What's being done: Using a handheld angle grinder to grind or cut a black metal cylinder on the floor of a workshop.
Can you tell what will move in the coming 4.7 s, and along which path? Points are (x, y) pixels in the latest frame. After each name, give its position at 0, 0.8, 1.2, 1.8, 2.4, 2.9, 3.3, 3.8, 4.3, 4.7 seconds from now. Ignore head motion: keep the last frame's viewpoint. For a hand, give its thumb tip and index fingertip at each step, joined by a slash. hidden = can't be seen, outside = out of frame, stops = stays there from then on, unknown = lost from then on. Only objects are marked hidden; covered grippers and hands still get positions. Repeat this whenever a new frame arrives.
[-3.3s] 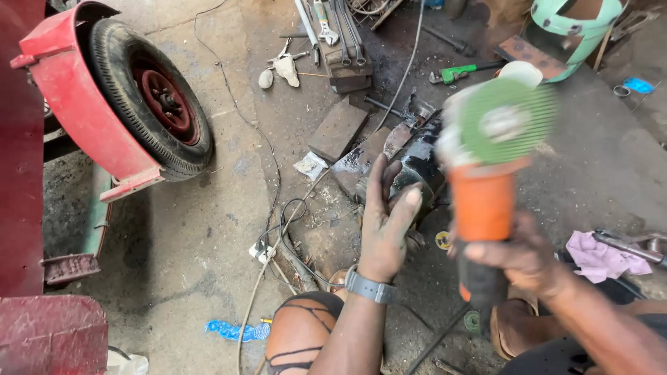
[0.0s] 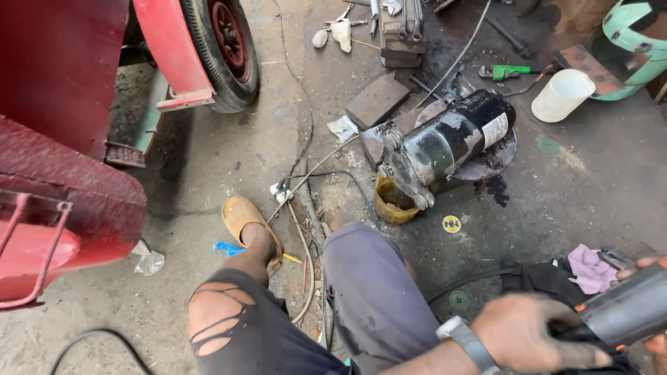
orange angle grinder with green disc: (636, 307) (513, 184) (508, 179) (506, 166) (505, 163) (506, 164) (514, 179) (510, 170) (509, 166) (512, 175)
left hand: (605, 358)/(582, 329) (404, 134)/(381, 136) (405, 134)/(390, 142) stops
right hand: (644, 344)/(647, 263) (509, 220)/(538, 178) (503, 211)/(533, 172) (504, 202)/(531, 159) (505, 197)/(532, 156) (507, 196)/(532, 156) (516, 214)/(542, 169) (513, 211)/(538, 162) (512, 207)/(537, 160) (514, 212)/(538, 166)

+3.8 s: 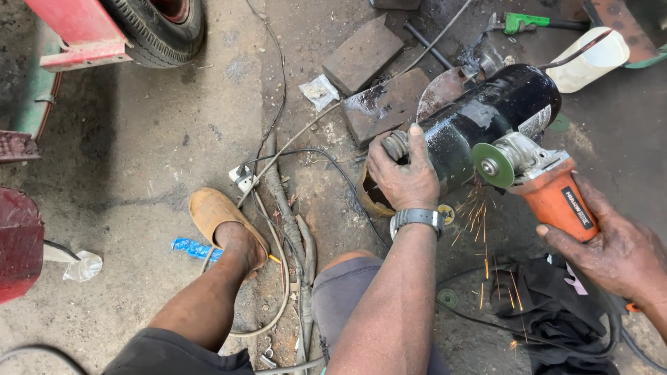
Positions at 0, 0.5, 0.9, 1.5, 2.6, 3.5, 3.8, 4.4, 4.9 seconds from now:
orange angle grinder with green disc: (543, 182) (542, 177) (544, 189) (543, 192) (536, 162) (536, 166) (538, 168) (539, 172) (540, 178)
right hand: (544, 239)/(580, 174) (542, 235)/(580, 171) (544, 240)/(579, 179) (545, 248)/(578, 185) (536, 216)/(567, 151) (535, 218)/(576, 159) (535, 218)/(554, 157) (536, 226)/(568, 167) (537, 228)/(557, 171)

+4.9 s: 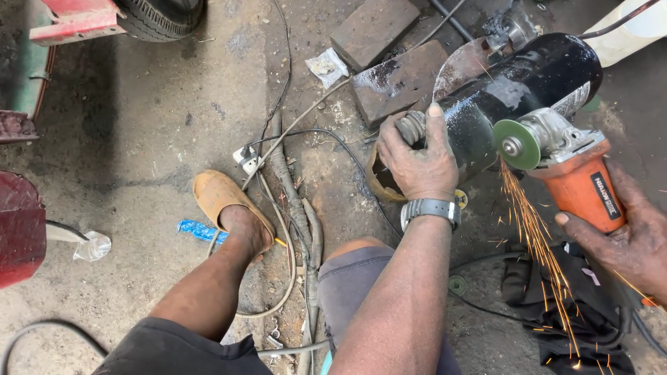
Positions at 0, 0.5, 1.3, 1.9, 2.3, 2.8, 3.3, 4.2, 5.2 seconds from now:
orange angle grinder with green disc: (569, 164) (575, 174) (571, 185) (561, 207) (562, 195) (563, 191) (559, 192) (563, 176) (561, 173)
right hand: (561, 218)/(589, 156) (567, 225)/(592, 166) (564, 239)/(599, 177) (554, 260)/(592, 199) (552, 243)/(595, 188) (551, 241)/(586, 180) (551, 245)/(592, 184) (550, 227)/(586, 167) (550, 225)/(586, 169)

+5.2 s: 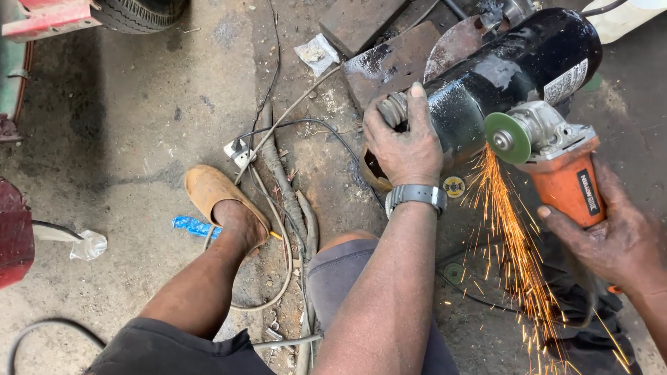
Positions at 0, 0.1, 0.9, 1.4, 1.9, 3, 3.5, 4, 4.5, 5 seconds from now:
orange angle grinder with green disc: (560, 159) (559, 157) (562, 167) (555, 175) (557, 175) (542, 168) (541, 164) (539, 171) (531, 171) (534, 169)
black metal cylinder with white label: (498, 81) (500, 81) (501, 81) (497, 79) (497, 80) (484, 73) stops
left hand: (417, 92)/(392, 99) (418, 93)/(393, 99) (418, 92)/(393, 98) (410, 88)/(396, 116) (394, 75)/(385, 106) (374, 69)/(373, 92) (368, 64)/(342, 91) (368, 66)/(339, 95) (368, 66)/(344, 94) (368, 65)/(350, 91)
right hand: (548, 213)/(586, 154) (547, 213)/(594, 151) (550, 219)/(590, 160) (546, 224)/(588, 166) (546, 229)/(594, 166) (532, 218)/(574, 158) (531, 217)/(575, 152) (528, 221)/(572, 159) (523, 222)/(564, 163) (524, 219)/(564, 157)

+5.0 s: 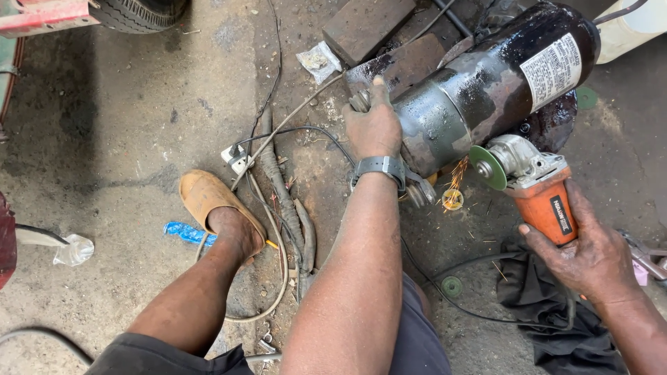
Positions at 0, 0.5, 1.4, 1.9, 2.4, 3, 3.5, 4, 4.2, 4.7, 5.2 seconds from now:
orange angle grinder with green disc: (538, 187) (539, 186) (540, 187) (536, 187) (532, 188) (545, 185) (549, 182) (551, 175) (550, 167) (550, 160) (551, 166)
left hand: (376, 79)/(355, 103) (376, 80)/(370, 103) (377, 80)/(365, 103) (376, 80)/(365, 103) (376, 79)/(373, 103) stops
right hand: (528, 237)/(568, 177) (529, 235)/(570, 171) (526, 233)/(568, 175) (523, 233)/(570, 178) (519, 233)/(564, 183) (527, 233)/(575, 181) (535, 233)/(578, 177) (539, 232)/(585, 166) (536, 226)/(583, 161) (532, 213)/(572, 151) (535, 221)/(580, 161)

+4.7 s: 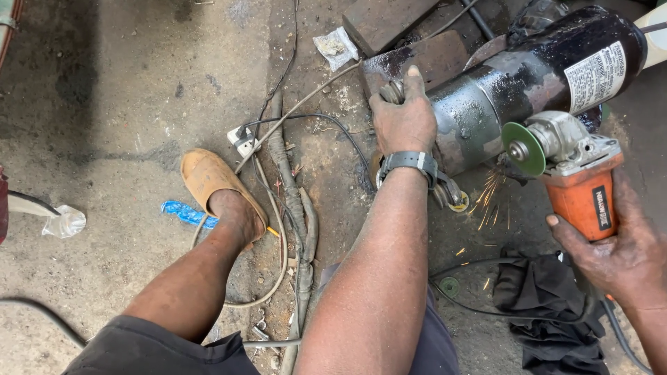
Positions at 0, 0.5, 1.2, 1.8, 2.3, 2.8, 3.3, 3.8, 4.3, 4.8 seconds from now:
orange angle grinder with green disc: (578, 172) (576, 178) (576, 172) (574, 165) (573, 178) (573, 172) (570, 182) (571, 177) (569, 186) (568, 188)
right hand: (553, 224)/(602, 165) (554, 232)/(607, 175) (552, 229)/(606, 168) (551, 222)/(607, 161) (553, 232)/(608, 171) (551, 225)/(605, 164) (554, 235)/(607, 175) (550, 232)/(608, 171) (550, 239)/(603, 181) (550, 239)/(600, 183)

